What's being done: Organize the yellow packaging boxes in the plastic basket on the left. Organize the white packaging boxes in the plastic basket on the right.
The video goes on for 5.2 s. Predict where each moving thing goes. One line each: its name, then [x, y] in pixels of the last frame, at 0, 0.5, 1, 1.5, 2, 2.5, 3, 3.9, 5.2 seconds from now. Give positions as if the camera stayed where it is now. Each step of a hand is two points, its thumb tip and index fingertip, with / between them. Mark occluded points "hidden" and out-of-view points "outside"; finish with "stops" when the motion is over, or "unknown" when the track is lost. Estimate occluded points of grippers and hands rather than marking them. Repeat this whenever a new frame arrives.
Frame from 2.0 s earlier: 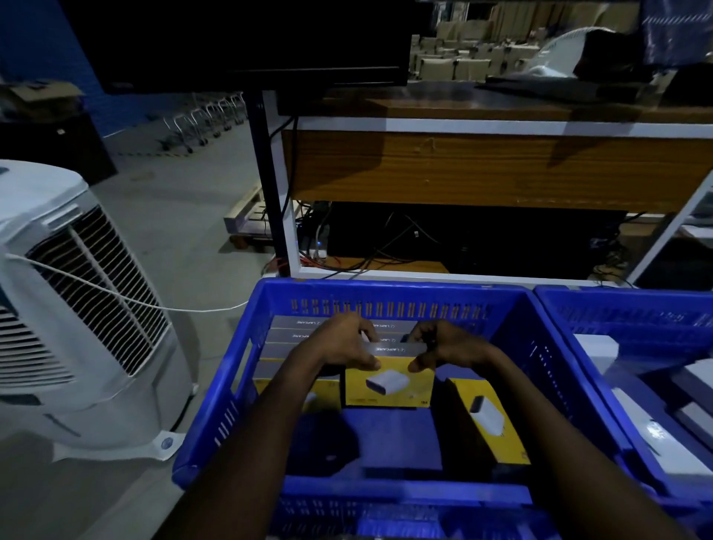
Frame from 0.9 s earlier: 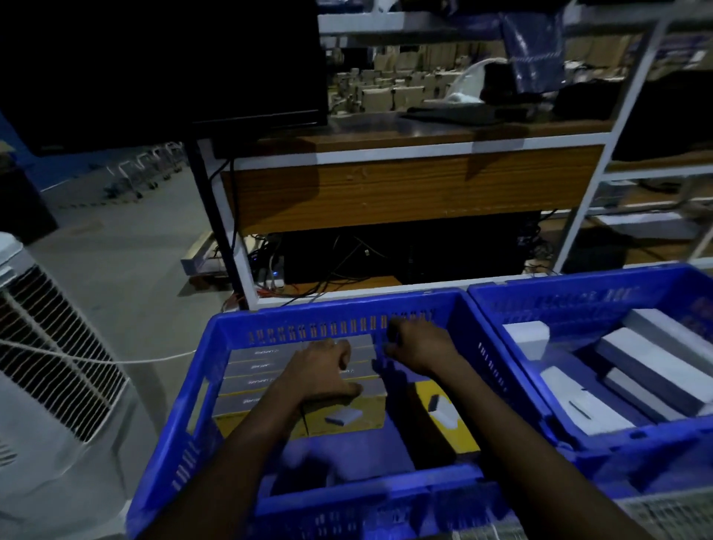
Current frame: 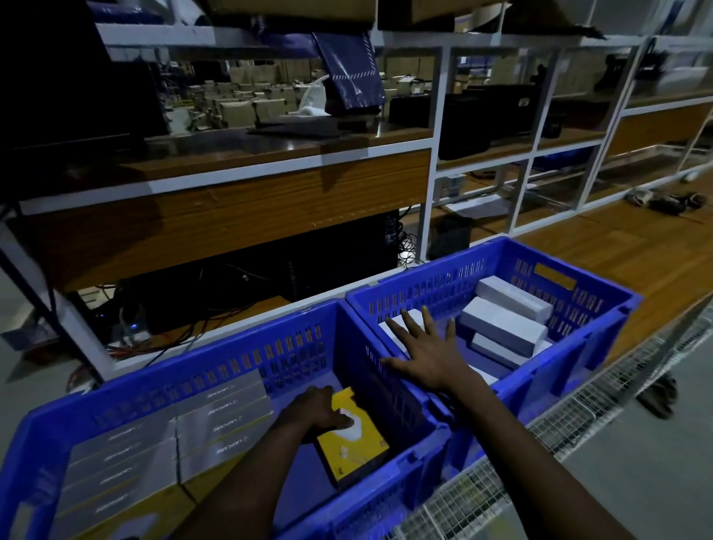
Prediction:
yellow packaging box: [350, 434] [356, 430] [323, 385] [227, 393] [221, 436] [213, 446] [197, 496] [173, 518] outside
left hand: [352, 419]/[328, 381] [351, 393]/[325, 405] [312, 346]/[294, 354] [183, 377]/[180, 393] [196, 419]/[182, 394] [179, 431]/[169, 407] [153, 524]/[151, 480] outside/[138, 447] [322, 365]/[298, 311]
right hand: [384, 357]/[387, 314] [385, 357]/[387, 314] [328, 359]/[336, 305] [211, 381]/[224, 357] [205, 427]/[211, 402] [215, 433]/[221, 415] [195, 496]/[205, 452] outside/[190, 539] [314, 346]/[305, 290]

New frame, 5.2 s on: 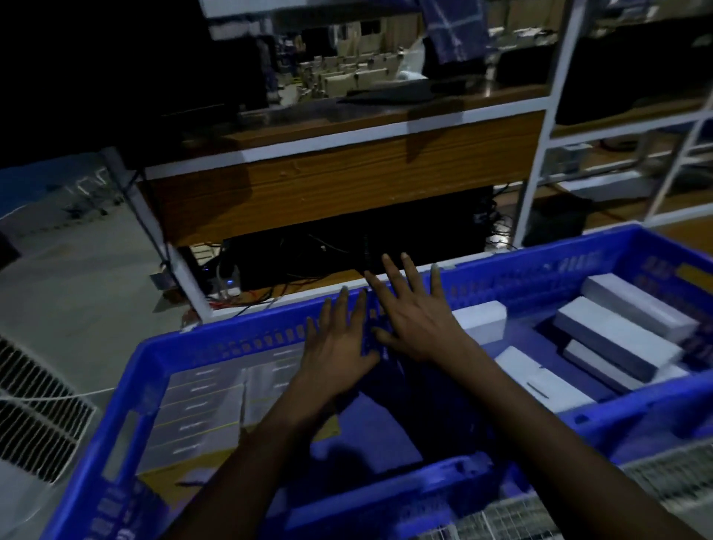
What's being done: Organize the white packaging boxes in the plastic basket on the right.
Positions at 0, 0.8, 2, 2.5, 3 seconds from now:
white packaging box: [616, 337] [616, 337] [609, 362] [597, 334] [562, 302]
left hand: [380, 346]/[361, 287] [561, 289]/[535, 268] [558, 324]/[548, 316] [567, 309]/[548, 313] [526, 274]/[506, 279]
right hand: [372, 326]/[369, 266] [572, 292]/[563, 251] [597, 359]/[568, 338] [582, 323]/[580, 317] [579, 300]/[572, 295]

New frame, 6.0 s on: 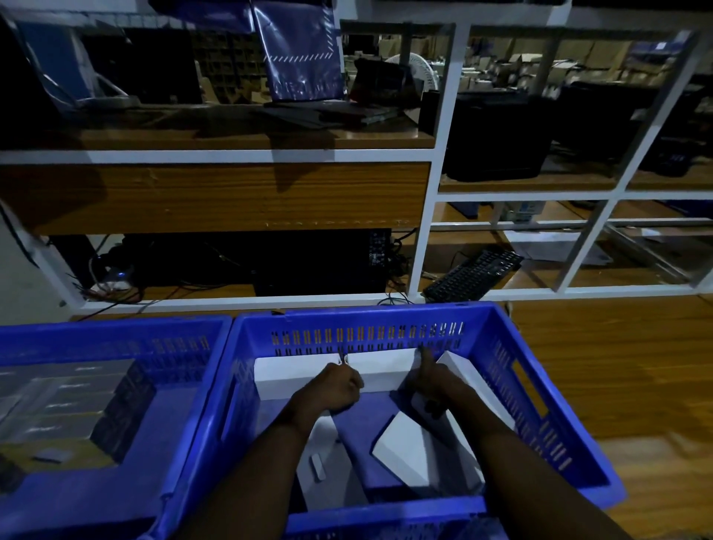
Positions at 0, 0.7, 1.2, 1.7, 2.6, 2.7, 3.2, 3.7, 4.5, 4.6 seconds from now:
white packaging box: [477, 386] [477, 386] [477, 386] [474, 393] [434, 365] [406, 363] [359, 353] [363, 362] [337, 360] [340, 363]
left hand: [350, 391]/[356, 391] [364, 381]/[369, 370] [399, 370]/[403, 370] [493, 388]/[438, 374] [421, 378]/[416, 359] [394, 377]/[389, 358] [338, 357]/[345, 349] [353, 361]/[359, 352] [320, 335]/[305, 304] [323, 341]/[314, 313]
right hand: [409, 376]/[424, 355] [401, 399]/[408, 361] [491, 374]/[486, 346] [530, 361]/[545, 329] [479, 353]/[476, 345] [437, 345]/[435, 340] [390, 326]/[405, 330] [381, 328]/[395, 322] [363, 393]/[358, 362] [365, 390]/[362, 362]

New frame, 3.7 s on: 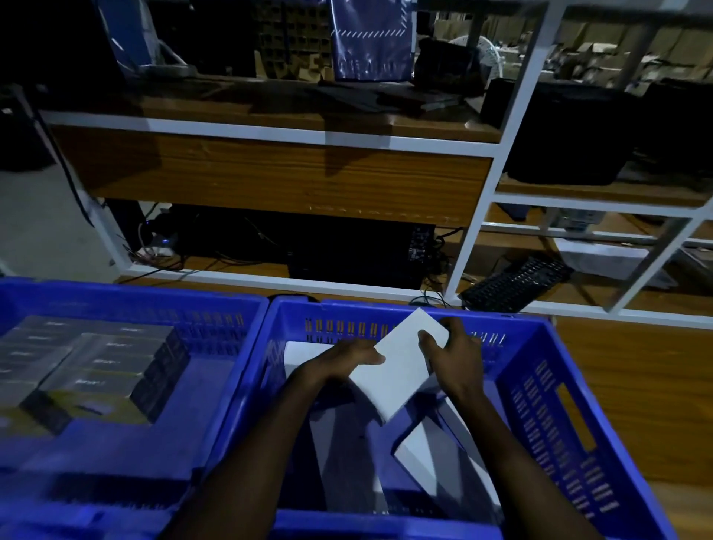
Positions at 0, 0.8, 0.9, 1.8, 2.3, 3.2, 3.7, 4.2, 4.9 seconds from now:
white packaging box: [398, 364] [374, 359] [376, 362] [365, 384] [373, 396] [367, 386] [334, 384] [323, 381] [318, 386]
left hand: [387, 361]/[393, 352] [357, 330]/[344, 296] [360, 337]/[353, 307] [340, 386]/[348, 353] [341, 394]/[330, 390] [346, 408]/[370, 355] [338, 418]/[359, 361] [345, 392]/[359, 357] [423, 414]/[440, 382]
right hand: [420, 331]/[434, 326] [394, 395]/[391, 362] [397, 393]/[395, 363] [400, 398]/[394, 362] [404, 385]/[419, 365] [401, 389]/[416, 382] [380, 410]/[385, 389] [404, 389]/[401, 381] [549, 416]/[558, 375]

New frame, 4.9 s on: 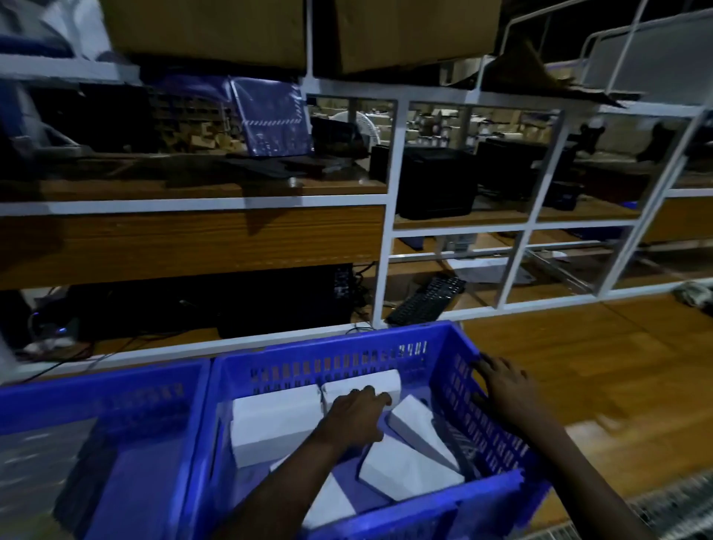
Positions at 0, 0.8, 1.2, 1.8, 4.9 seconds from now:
white packaging box: [423, 430] [449, 425] [448, 423] [399, 383] [352, 403]
left hand: [377, 426]/[385, 395] [401, 438]/[430, 399] [407, 441]/[423, 398] [381, 418]/[375, 354] [297, 424]/[303, 383]
right hand: [470, 395]/[469, 361] [473, 393]/[489, 349] [474, 391]/[489, 349] [419, 363]/[414, 358] [394, 404]/[407, 392]

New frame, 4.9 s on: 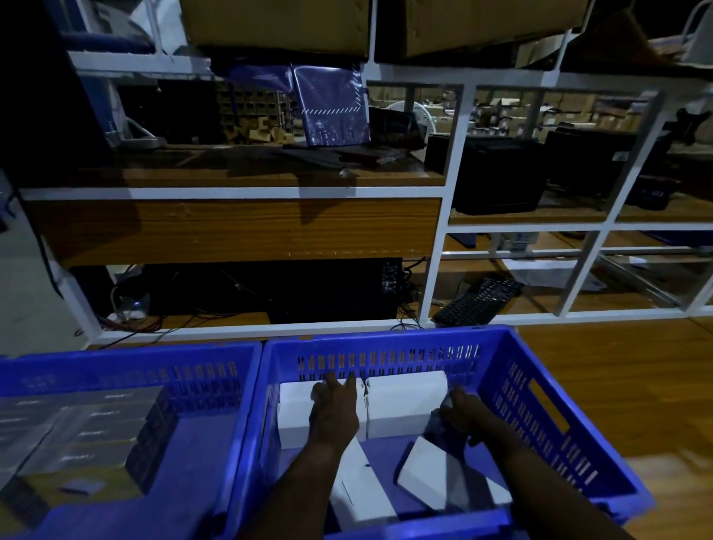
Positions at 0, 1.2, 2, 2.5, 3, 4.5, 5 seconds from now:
white packaging box: [407, 405] [400, 468] stops
white packaging box with a slit: [359, 488] [351, 495] [351, 452] [382, 413] [373, 402] [358, 441] [351, 448]
left hand: [341, 415]/[347, 375] [341, 454]/[329, 444] [359, 395]/[343, 370] [378, 417]/[368, 381] [342, 377]/[344, 398] [345, 439]/[338, 400] [326, 454]/[331, 388]
right hand: [441, 407]/[455, 396] [351, 474]/[359, 448] [364, 385]/[365, 387] [414, 365]/[414, 387] [412, 348]/[397, 365] [370, 438]/[365, 406] [380, 427]/[388, 412]

